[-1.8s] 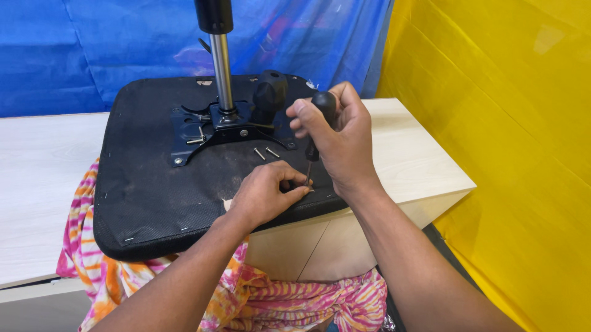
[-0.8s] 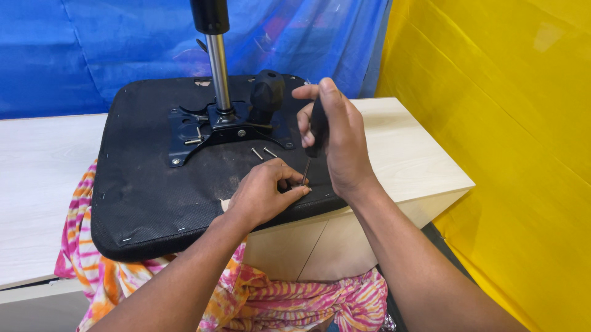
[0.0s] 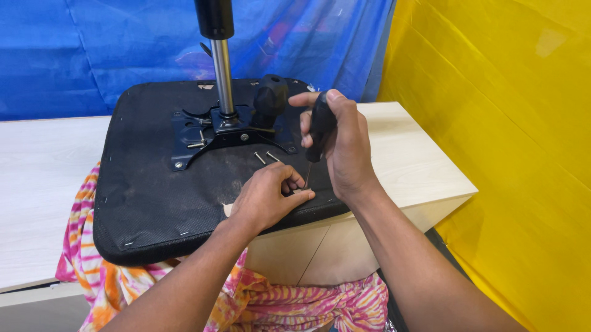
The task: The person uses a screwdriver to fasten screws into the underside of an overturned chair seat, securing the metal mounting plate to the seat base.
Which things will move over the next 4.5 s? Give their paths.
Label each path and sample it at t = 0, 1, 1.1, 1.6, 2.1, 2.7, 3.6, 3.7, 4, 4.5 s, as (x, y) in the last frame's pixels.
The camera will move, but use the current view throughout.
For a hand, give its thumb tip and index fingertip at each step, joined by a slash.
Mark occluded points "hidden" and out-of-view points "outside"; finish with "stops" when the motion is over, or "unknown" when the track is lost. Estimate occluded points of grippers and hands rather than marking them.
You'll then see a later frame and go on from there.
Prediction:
right hand: (326, 86)/(298, 105) (315, 88)/(311, 105) (311, 94)/(322, 106) (323, 90)/(310, 107) (300, 91)/(302, 109) (299, 98)/(325, 112) (328, 90)/(313, 105) (327, 88)/(300, 106) (296, 104)/(317, 112) (330, 81)/(299, 109)

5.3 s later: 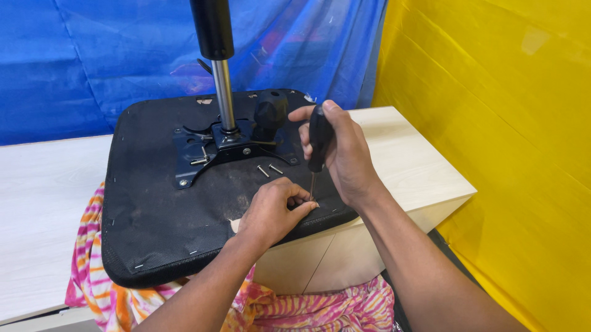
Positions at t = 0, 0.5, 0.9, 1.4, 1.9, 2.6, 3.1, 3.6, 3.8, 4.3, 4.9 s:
black-handled screwdriver: (318, 149) (327, 153) (318, 153) (333, 151) (335, 152) (337, 153) (316, 158) (326, 156) (321, 155) (309, 158) (320, 153)
right hand: (326, 99)/(300, 122) (310, 112)/(322, 128) (331, 107)/(306, 132) (315, 113)/(324, 127) (319, 118)/(336, 124) (364, 108)/(319, 118) (304, 122)/(320, 129) (349, 112)/(315, 123) (338, 114)/(307, 130) (308, 119)/(299, 139) (333, 113)/(306, 128)

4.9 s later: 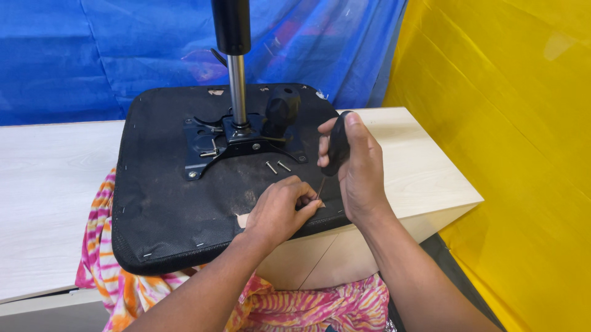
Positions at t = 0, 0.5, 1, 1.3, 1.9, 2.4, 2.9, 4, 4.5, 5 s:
right hand: (353, 113)/(323, 126) (342, 117)/(333, 139) (356, 116)/(326, 140) (367, 116)/(333, 141) (377, 119)/(339, 142) (367, 111)/(324, 150) (375, 105)/(329, 145) (351, 111)/(324, 135) (370, 113)/(330, 140) (350, 117)/(321, 137)

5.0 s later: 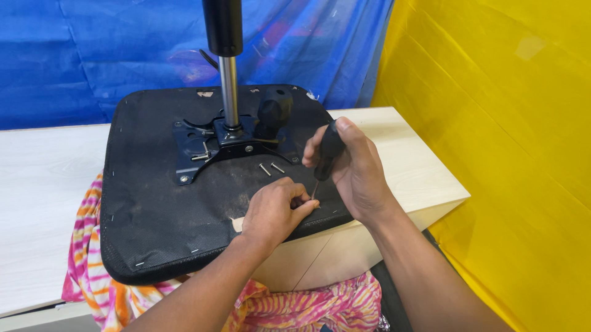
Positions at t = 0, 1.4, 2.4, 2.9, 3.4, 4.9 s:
right hand: (346, 119)/(317, 139) (341, 96)/(333, 138) (325, 93)/(324, 140) (321, 91)/(324, 135) (340, 86)/(332, 130) (318, 93)/(323, 134)

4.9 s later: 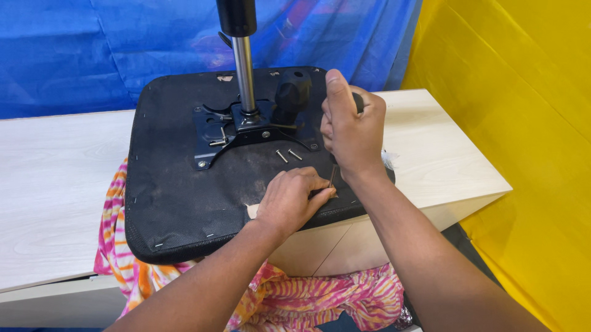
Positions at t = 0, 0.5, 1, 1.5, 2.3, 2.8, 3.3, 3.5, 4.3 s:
black-handled screwdriver: (344, 138) (359, 141) (408, 192) (409, 212) (418, 227) (417, 228) (418, 226) (419, 225) (428, 195)
black chair seat with metal mount and post: (244, 163) (244, 163) (244, 166) (249, 165) (257, 163) (256, 160) (262, 163) stops
silver screw: (331, 189) (334, 194) (336, 208) stops
silver screw: (295, 154) (295, 154) (295, 154) (295, 154) (295, 154) (327, 160) (363, 166) (387, 183) (384, 184)
left hand: (332, 193)/(328, 189) (333, 197)/(325, 188) (311, 177)/(298, 163) (295, 176)/(288, 170) (287, 177)/(280, 167) (300, 162)/(285, 152) (361, 171)/(362, 158) (385, 186)/(389, 173) (385, 188)/(381, 177)
right hand: (333, 72)/(339, 117) (340, 97)/(353, 127) (373, 163)/(383, 177) (374, 176)/(383, 191) (376, 195)/(384, 206) (375, 194)/(381, 207) (374, 194)/(384, 208) (378, 198)/(384, 207) (390, 185)/(388, 180)

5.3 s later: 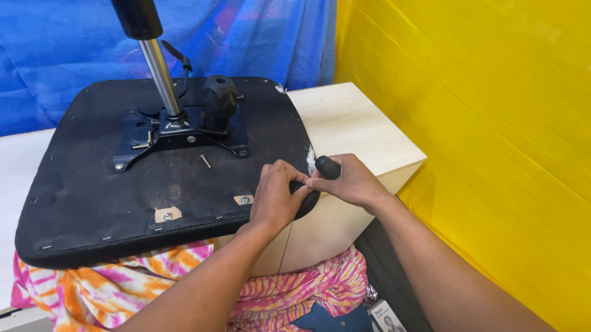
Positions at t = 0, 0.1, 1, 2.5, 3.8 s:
black-handled screwdriver: (340, 179) (340, 178) (344, 132) (323, 124) (321, 128)
right hand: (308, 184)/(317, 185) (308, 183)/(315, 182) (326, 88)/(339, 113) (347, 71)/(311, 99) (324, 74)/(312, 91)

